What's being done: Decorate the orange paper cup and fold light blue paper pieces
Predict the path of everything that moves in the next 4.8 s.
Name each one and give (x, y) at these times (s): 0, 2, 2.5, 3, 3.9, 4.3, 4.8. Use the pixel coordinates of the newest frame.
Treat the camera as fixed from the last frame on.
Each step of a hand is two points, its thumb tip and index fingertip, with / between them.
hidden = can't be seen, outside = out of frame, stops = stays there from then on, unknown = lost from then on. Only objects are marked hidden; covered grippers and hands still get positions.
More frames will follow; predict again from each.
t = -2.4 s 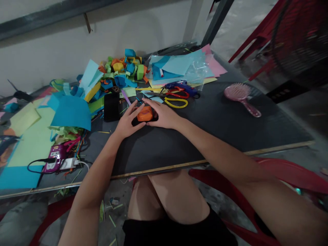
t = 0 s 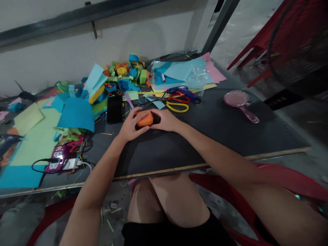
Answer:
orange paper cup: (146, 120) (120, 65) stops
light blue paper sheet: (179, 71) (176, 71) (157, 81) (142, 110) (143, 115) (148, 123) (150, 122)
left hand: (148, 127)/(148, 111) (137, 112)/(139, 118) (131, 109)/(134, 105) (131, 109)/(130, 107) (136, 112)/(137, 114) (145, 117)/(146, 121) (147, 119)/(148, 121)
right hand: (148, 127)/(146, 114) (175, 72)/(183, 74) (165, 82)/(168, 85) (157, 111)/(156, 97) (151, 121)/(149, 123) (150, 116)/(153, 116) (150, 116)/(152, 117)

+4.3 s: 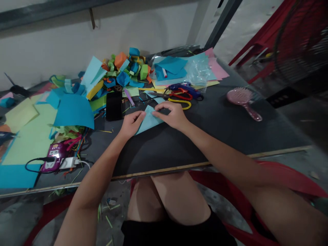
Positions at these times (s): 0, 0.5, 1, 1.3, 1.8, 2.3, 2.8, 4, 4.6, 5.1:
light blue paper sheet: (149, 120) (152, 120) (152, 120) (152, 120) (145, 114) (143, 112) (143, 112) (137, 99) (140, 100) (141, 107)
left hand: (146, 114)/(147, 118) (148, 117)/(149, 118) (149, 116)/(148, 119) (148, 116)/(147, 120) (139, 109)/(134, 118) (136, 107)/(133, 116) (135, 107)/(135, 112) (136, 104)/(136, 111) (117, 98)/(120, 103) (139, 108)/(134, 109)
right hand: (152, 113)/(155, 114) (152, 113)/(153, 115) (152, 113)/(153, 115) (151, 114)/(153, 116) (154, 115)/(157, 118) (155, 115)/(157, 118) (155, 115)/(158, 121) (150, 111)/(148, 117) (152, 110)/(151, 116) (150, 114)/(151, 113)

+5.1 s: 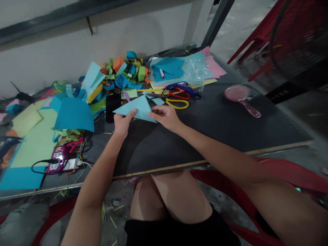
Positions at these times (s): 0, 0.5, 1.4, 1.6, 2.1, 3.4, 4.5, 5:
light blue paper sheet: (138, 109) (144, 112) (146, 114) (146, 116) (143, 114) (148, 104) (146, 111) (146, 111)
left hand: (137, 110)/(132, 111) (141, 113)/(136, 117) (143, 115)/(137, 119) (145, 116)/(138, 119) (141, 114)/(136, 118) (148, 117)/(146, 117) (128, 106)/(126, 109) (121, 103)/(120, 106)
right hand: (148, 115)/(149, 114) (149, 113)/(156, 118) (152, 110)/(158, 117) (154, 107)/(159, 117) (145, 129)/(149, 131) (146, 121)/(148, 124) (147, 126)/(149, 129) (147, 127)/(149, 130)

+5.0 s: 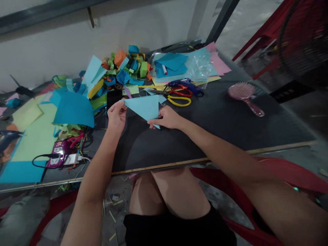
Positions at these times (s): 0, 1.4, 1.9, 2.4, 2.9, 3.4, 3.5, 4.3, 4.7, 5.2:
light blue paper sheet: (147, 107) (147, 101) (144, 100) (142, 98) (138, 96) (130, 95) (132, 95) (134, 97) (137, 97) (147, 104)
left hand: (122, 99)/(121, 102) (148, 112)/(145, 116) (145, 109)/(143, 115) (143, 108)/(140, 113) (137, 104)/(135, 109) (143, 108)/(140, 114) (145, 109)/(141, 115) (147, 110)/(142, 116) (149, 112)/(143, 117) (150, 114)/(147, 118)
right hand: (148, 124)/(150, 127) (146, 120)/(149, 122) (145, 121)/(147, 124) (146, 123)/(150, 125) (146, 120)/(148, 123) (148, 119)/(148, 119) (148, 118)/(149, 118) (147, 119)/(149, 121) (149, 114)/(149, 112) (153, 105)/(158, 113)

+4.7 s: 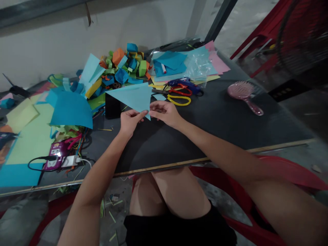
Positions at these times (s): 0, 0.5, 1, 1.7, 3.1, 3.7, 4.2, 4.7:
light blue paper sheet: (136, 97) (146, 104) (145, 107) (147, 106) (144, 104) (139, 100) (135, 98) (135, 99)
left hand: (149, 112)/(143, 117) (150, 114)/(146, 118) (143, 108)/(141, 112) (141, 107)/(141, 114) (140, 106)/(139, 114) (136, 103)/(135, 112) (132, 101)/(133, 109) (149, 116)/(144, 120)
right hand: (148, 114)/(149, 112) (153, 105)/(158, 113) (151, 110)/(153, 114) (149, 112)/(151, 116) (145, 122)/(149, 126) (145, 124)/(145, 127) (145, 120)/(146, 124) (147, 119)/(148, 121)

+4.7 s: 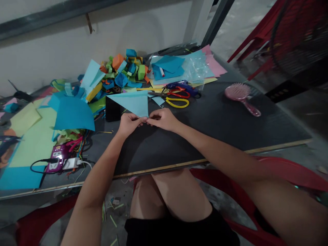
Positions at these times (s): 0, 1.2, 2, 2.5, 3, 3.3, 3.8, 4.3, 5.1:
light blue paper sheet: (134, 103) (140, 106) (143, 129) (138, 114) (140, 114) (140, 114) (141, 115) (140, 115) (145, 126)
left hand: (148, 119)/(144, 123) (143, 114)/(139, 119) (145, 124)/(140, 127) (135, 109)/(132, 116) unknown
right hand: (146, 121)/(148, 123) (147, 116)/(147, 114) (148, 125)/(152, 126) (153, 106)/(156, 110) (156, 103)/(157, 107) (157, 102)/(158, 107) (160, 97)/(160, 109) (155, 104)/(156, 112) (148, 119)/(153, 122)

